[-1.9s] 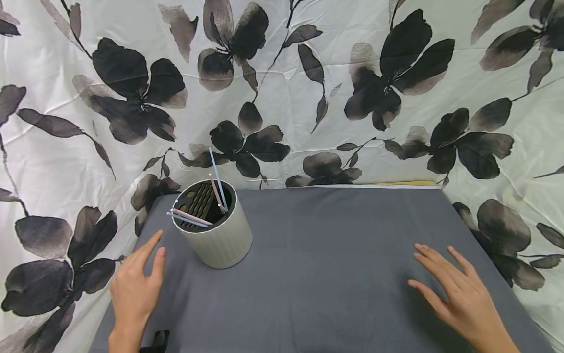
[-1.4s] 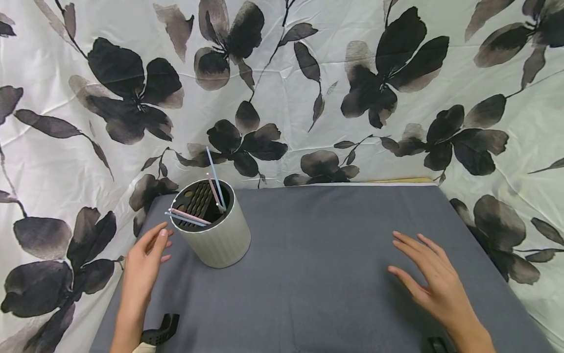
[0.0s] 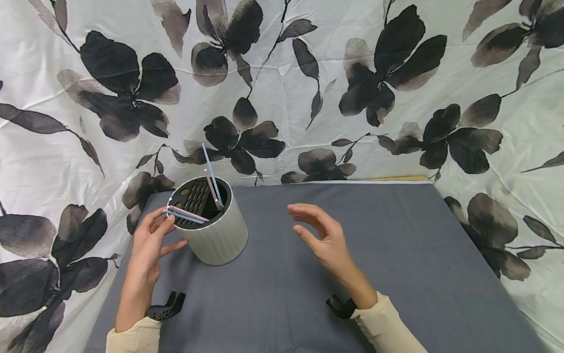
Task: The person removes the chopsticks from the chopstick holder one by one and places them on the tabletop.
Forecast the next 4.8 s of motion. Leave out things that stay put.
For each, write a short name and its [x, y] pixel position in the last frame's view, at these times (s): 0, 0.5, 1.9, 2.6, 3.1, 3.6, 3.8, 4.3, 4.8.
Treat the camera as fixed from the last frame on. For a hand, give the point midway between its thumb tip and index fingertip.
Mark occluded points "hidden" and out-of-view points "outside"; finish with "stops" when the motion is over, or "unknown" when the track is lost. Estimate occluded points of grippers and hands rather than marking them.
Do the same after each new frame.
pale green chopstick: [218, 205] [218, 205] [218, 201] [233, 191] [269, 173] [277, 198] [281, 212] [285, 235] [283, 244]
right hand: [300, 221] [253, 209] [223, 199] [245, 177] [280, 162] [286, 176] [288, 187] [292, 211] [289, 225]

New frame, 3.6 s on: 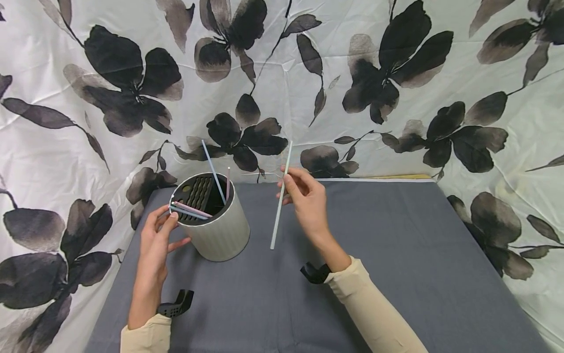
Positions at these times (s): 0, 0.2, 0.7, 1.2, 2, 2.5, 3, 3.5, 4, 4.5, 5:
pale green chopstick: [281, 195] [284, 209] [288, 232] [286, 242] [284, 247] stops
right hand: [289, 173] [291, 184] [295, 209] [291, 222] [291, 225] [292, 222] [275, 210] [248, 195] [233, 194] [232, 193] [237, 182]

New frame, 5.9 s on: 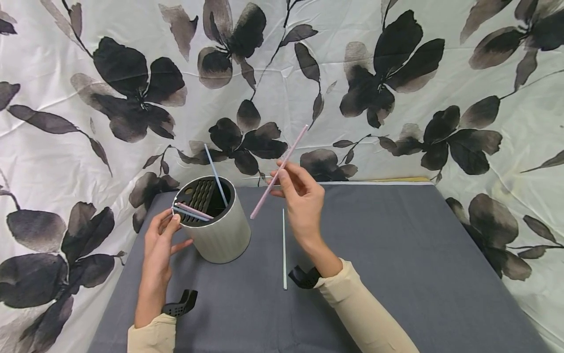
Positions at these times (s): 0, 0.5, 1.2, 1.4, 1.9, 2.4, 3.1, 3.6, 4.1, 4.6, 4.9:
pink chopstick: [279, 172] [293, 198] [314, 234] [313, 241] stops
right hand: [285, 168] [301, 184] [319, 218] [319, 226] [318, 230] [319, 231] [321, 230] [306, 215] [272, 208] [224, 210] [210, 217]

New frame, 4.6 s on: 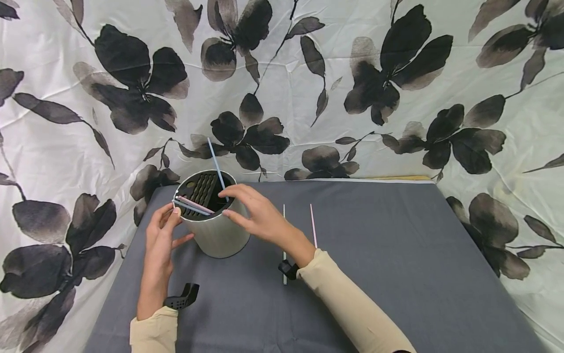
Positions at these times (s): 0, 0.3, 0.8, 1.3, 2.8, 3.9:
pink chopstick: [197, 205] [197, 205] [199, 204] [209, 194] [283, 186] [328, 229]
right hand: [227, 205] [213, 212] [213, 213] [216, 202] [290, 175] [334, 212]

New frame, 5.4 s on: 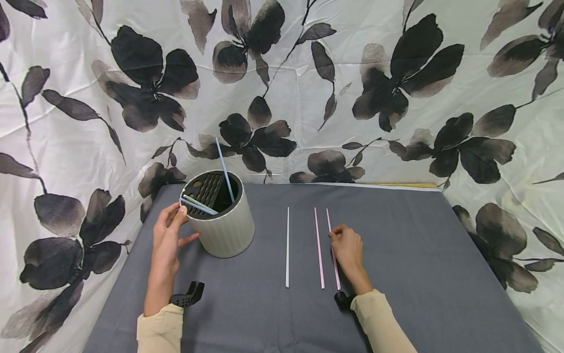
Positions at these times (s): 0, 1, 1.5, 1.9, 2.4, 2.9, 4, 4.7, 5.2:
pale green chopstick: [201, 206] [201, 206] [201, 206] [201, 206] [201, 204] [211, 197] [264, 156] [288, 197] [296, 223]
right hand: [339, 233] [307, 209] [260, 201] [226, 204] [212, 210] [216, 203] [269, 151] [293, 183] [301, 206]

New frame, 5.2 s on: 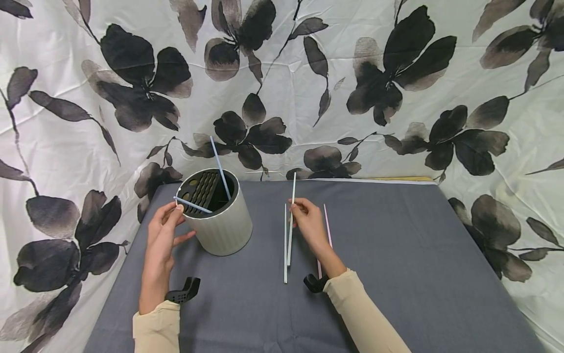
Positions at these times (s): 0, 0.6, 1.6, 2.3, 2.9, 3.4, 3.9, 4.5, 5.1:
pale green chopstick: [292, 220] [295, 236] [300, 242] stops
light blue chopstick: [194, 205] [194, 205] [194, 205] [194, 205] [194, 205] [194, 205] [194, 205] [194, 207] [210, 199]
right hand: [297, 203] [303, 219] [304, 225] [303, 219] [276, 211] [245, 206] [213, 204] [208, 211] [217, 203]

